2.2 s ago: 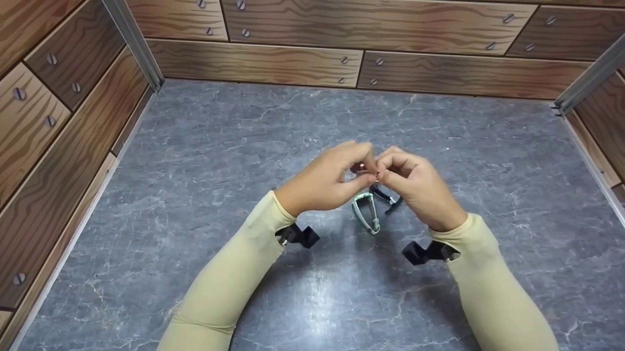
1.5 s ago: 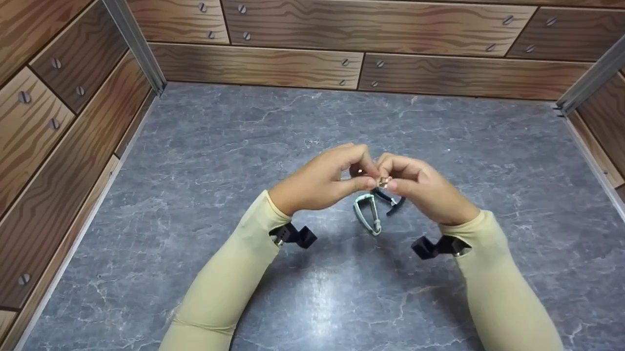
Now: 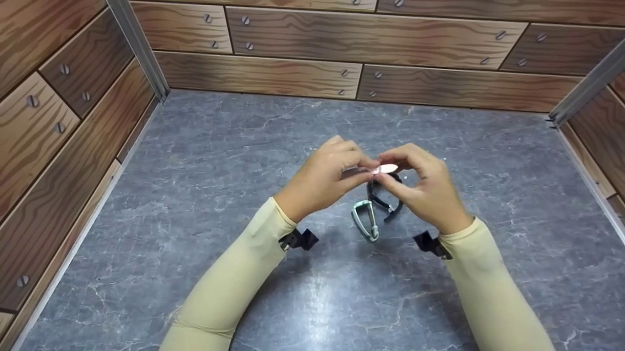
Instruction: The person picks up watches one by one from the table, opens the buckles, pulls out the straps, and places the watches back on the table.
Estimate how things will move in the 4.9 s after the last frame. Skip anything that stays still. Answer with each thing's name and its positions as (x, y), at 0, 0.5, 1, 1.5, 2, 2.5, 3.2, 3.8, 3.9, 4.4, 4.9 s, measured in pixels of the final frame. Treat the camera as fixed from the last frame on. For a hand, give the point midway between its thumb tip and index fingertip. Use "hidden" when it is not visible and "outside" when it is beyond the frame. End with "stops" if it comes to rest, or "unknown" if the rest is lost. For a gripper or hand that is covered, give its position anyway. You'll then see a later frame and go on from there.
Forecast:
pink strap watch: (374, 172) (373, 169) (375, 168) (374, 175) (371, 170) (374, 173) (372, 172) (371, 170) (370, 169) (353, 155) (355, 160)
left hand: (382, 177) (380, 174) (382, 173) (376, 174) (372, 182) (375, 182) (374, 178) (373, 176) (372, 175) (360, 154) (353, 168)

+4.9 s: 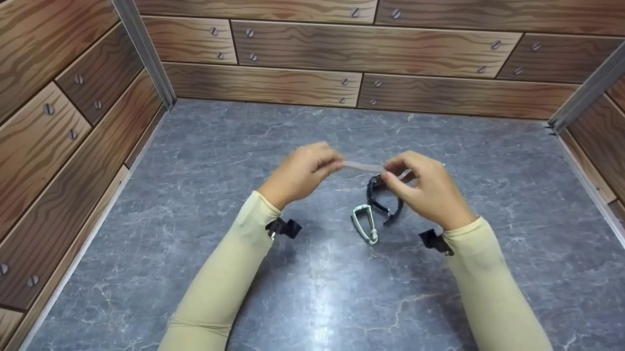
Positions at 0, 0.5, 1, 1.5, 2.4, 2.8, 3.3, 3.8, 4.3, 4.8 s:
pink strap watch: (353, 165) (350, 185) (351, 188) (344, 193) stops
mint green watch: (364, 223) (364, 223) (364, 223) (364, 223) (364, 223) (364, 223) (365, 224) (378, 216) (377, 169) (372, 172)
left hand: (352, 172) (348, 190) (348, 190) (364, 168) (342, 186) (341, 190) (342, 193) (344, 191) (371, 177) (381, 180)
right hand: (390, 179) (392, 180) (392, 184) (391, 184) (386, 202) (382, 216) (378, 222) (381, 212) (396, 175) (390, 173)

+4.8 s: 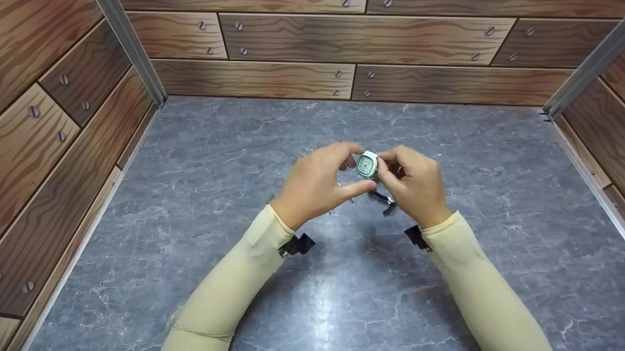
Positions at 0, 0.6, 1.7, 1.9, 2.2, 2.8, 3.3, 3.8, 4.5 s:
mint green watch: (367, 166) (363, 158) (360, 166) (358, 167) (355, 168) (353, 175) (354, 181) (360, 189) (353, 176)
left hand: (376, 174) (366, 166) (372, 170) (372, 173) (369, 174) (372, 184) (372, 190) (377, 200) (371, 183)
right hand: (385, 166) (391, 157) (375, 170) (373, 172) (372, 174) (373, 184) (377, 188) (383, 200) (374, 184)

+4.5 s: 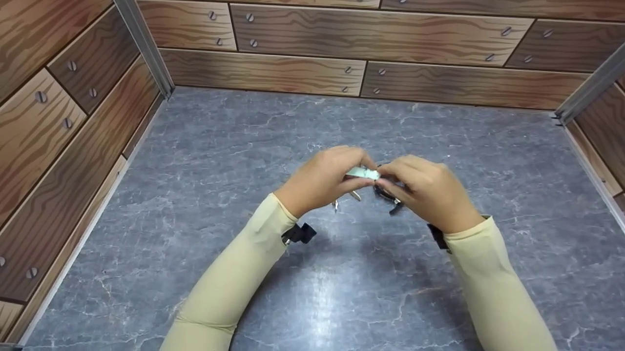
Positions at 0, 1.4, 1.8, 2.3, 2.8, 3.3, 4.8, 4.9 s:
mint green watch: (363, 175) (375, 184) (370, 194) (373, 188) (370, 183) (374, 186) (361, 191) (360, 190)
left hand: (380, 182) (384, 189) (378, 199) (379, 192) (371, 188) (376, 190) (374, 196) (372, 194)
right hand: (384, 183) (392, 191) (388, 199) (387, 196) (388, 190) stops

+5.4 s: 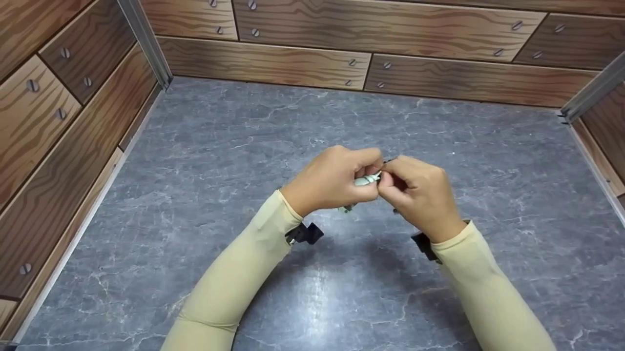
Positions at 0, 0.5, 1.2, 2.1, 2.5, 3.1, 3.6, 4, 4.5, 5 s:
mint green watch: (365, 181) (376, 173) (375, 171) (376, 167) (375, 167) (372, 181) (373, 178) (377, 163) (387, 162) (386, 166)
left hand: (376, 186) (391, 182) (390, 180) (390, 175) (390, 175) (389, 180) (389, 172) (388, 163) (390, 167) (391, 170)
right hand: (395, 184) (400, 182) (406, 181) (392, 174) (393, 174) (392, 174) stops

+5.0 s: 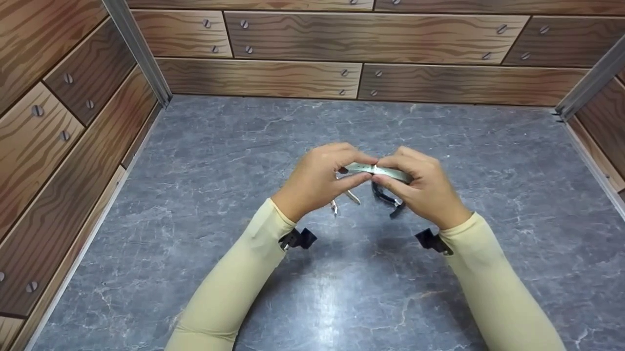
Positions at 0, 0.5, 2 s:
left hand: (382, 175) (374, 179) (351, 167)

